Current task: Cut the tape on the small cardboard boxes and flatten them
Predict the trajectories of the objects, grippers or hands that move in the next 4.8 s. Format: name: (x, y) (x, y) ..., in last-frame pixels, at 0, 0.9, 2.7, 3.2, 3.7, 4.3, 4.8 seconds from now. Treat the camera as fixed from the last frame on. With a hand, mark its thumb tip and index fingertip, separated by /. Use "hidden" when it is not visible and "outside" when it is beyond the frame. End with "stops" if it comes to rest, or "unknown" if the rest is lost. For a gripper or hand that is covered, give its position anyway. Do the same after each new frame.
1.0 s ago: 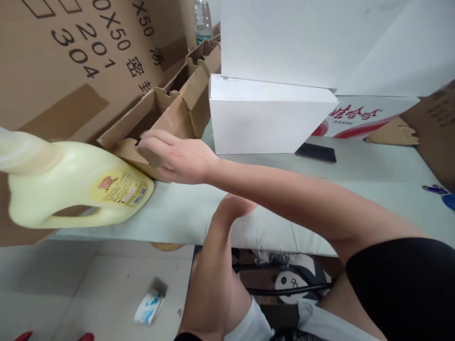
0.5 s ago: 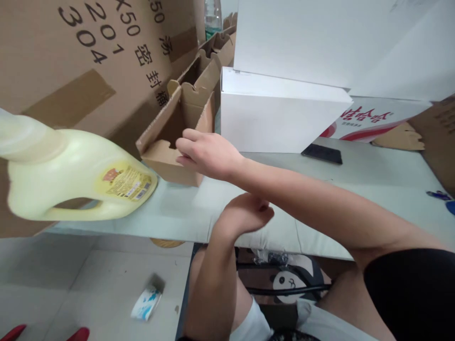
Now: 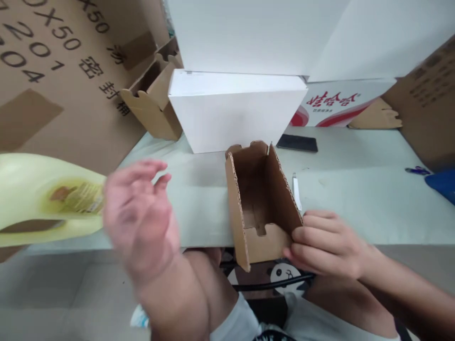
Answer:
small brown cardboard box: (262, 204) (273, 204) hidden hidden (281, 196) (273, 188) (301, 196)
white utility knife: (296, 192) (296, 192) (296, 192) (298, 184) (334, 173) (400, 184) (345, 202)
left hand: (181, 190)/(178, 163) (255, 173)/(241, 150) unknown
right hand: (288, 244)/(305, 262) (295, 254)/(278, 211) (300, 176)/(296, 174) (296, 183)/(293, 174) (328, 169)/(319, 156) (355, 171)/(356, 163) (316, 192)/(313, 182)

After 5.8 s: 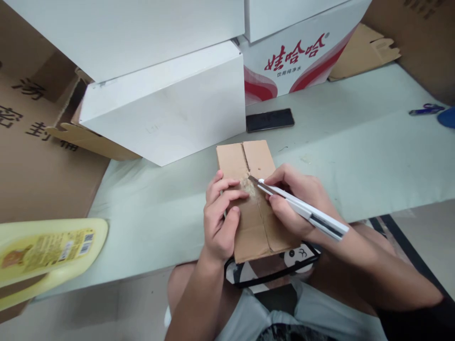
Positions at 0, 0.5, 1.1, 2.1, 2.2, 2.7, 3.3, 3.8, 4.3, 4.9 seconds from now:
small brown cardboard box: (255, 201) (250, 200) (251, 200) (240, 195) (233, 196) (224, 197) (226, 184) (236, 185) (244, 188) (236, 176)
white utility knife: (300, 207) (293, 216) (299, 214) (306, 170) (285, 169) (275, 178) (274, 164) stops
left hand: (234, 204)/(247, 199) (229, 204)/(244, 199) (228, 203)/(244, 199) (222, 202)/(224, 195) (221, 205)/(215, 190) (208, 213)/(193, 177) (187, 198)/(172, 179) (192, 202)/(171, 185) (213, 213)/(187, 174) (196, 195)/(184, 167)
right hand: (272, 199)/(269, 192) (267, 201)/(262, 195) (272, 205)/(265, 202) (280, 159)/(282, 155) (276, 167)/(273, 160) (279, 174)/(267, 164) (258, 171)/(255, 170) (264, 166)/(268, 159) (267, 171)/(271, 158) (267, 166)/(273, 152)

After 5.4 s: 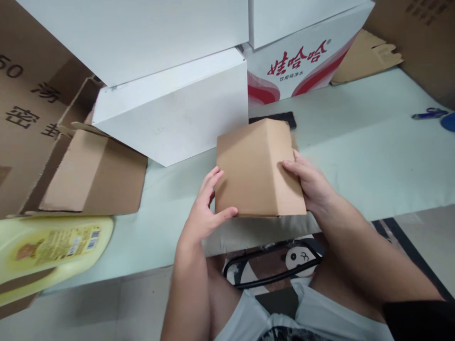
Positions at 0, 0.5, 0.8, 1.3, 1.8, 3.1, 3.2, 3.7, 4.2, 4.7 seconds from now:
small brown cardboard box: (259, 171) (262, 175) (258, 182) (221, 198) (221, 169) (231, 173) (244, 173) (244, 172) (245, 173) (240, 172)
white utility knife: (276, 166) (276, 166) (276, 166) (276, 166) hidden hidden (329, 217) (321, 221) (321, 229) (315, 232)
left hand: (237, 209)/(224, 173) (223, 188)/(214, 173) (207, 180)/(214, 173) (189, 228)/(150, 168) (229, 222)/(166, 169) (244, 213)/(217, 178) (249, 214)/(227, 180) (254, 215)/(233, 182) (252, 215)/(232, 181) (246, 212)/(226, 180)
right hand: (276, 163)/(272, 154) (275, 184)/(263, 187) unknown

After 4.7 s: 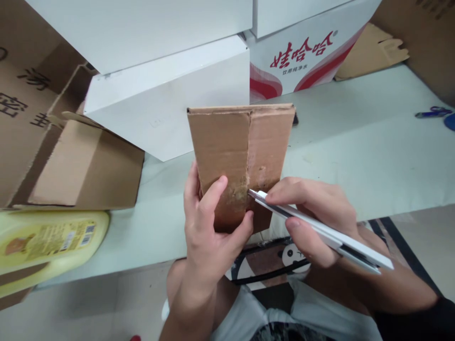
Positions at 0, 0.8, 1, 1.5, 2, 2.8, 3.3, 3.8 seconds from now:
white utility knife: (321, 230) (323, 225) (329, 224) (325, 227) (329, 221) (331, 221) (319, 205) (321, 205)
left hand: (245, 208)/(226, 174) (247, 206)/(230, 172) (246, 206)/(232, 173) (248, 206)/(232, 174) (249, 208)/(234, 176) (247, 207)/(236, 176) (247, 202)/(237, 181) (247, 203)/(236, 181)
right hand: (284, 220)/(269, 216) (288, 214)/(275, 216) (292, 215)/(281, 217) (288, 215)/(278, 217) (292, 217)/(281, 217) (291, 215)/(283, 216) (283, 202)/(274, 202) (290, 203)/(279, 206)

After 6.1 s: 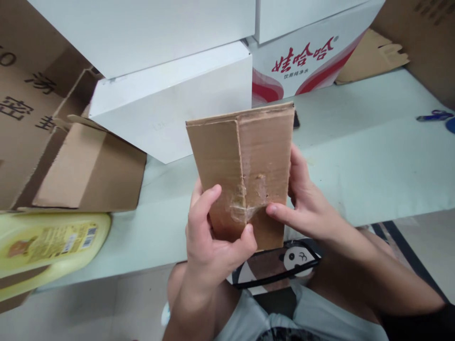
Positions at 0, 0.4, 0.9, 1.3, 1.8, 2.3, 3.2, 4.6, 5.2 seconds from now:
small brown cardboard box: (244, 178) (243, 179) (242, 178) (244, 178) (240, 179) (235, 177) (247, 171) (236, 167) (237, 167)
right hand: (261, 212)/(273, 137) (260, 214)/(274, 136) (257, 218)/(270, 134) (264, 222)/(271, 133) (261, 211)/(269, 134) (264, 202)/(264, 146) (245, 231)/(256, 151) (257, 214)/(269, 149) (259, 214)/(269, 149)

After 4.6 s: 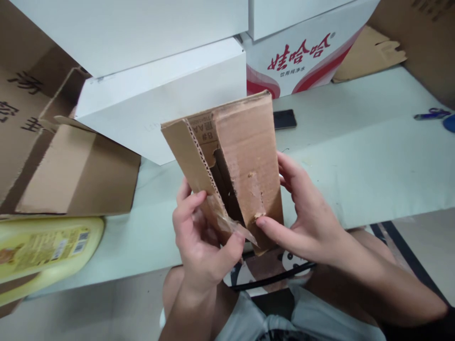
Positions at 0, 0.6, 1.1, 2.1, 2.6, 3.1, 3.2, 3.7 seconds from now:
small brown cardboard box: (229, 170) (230, 171) (230, 170) (227, 173) (223, 169) (217, 165) (210, 165) (204, 161)
left hand: (247, 228)/(203, 193) (250, 230)/(203, 194) (248, 228)/(205, 193) (246, 224)/(202, 194) (237, 241)/(189, 201) (225, 235)/(181, 196) (232, 232)/(183, 191) (231, 198)/(185, 178)
right hand: (252, 219)/(263, 151) (253, 219)/(263, 151) (254, 216)/(263, 152) (253, 220)/(261, 153) (251, 230)/(272, 145) unknown

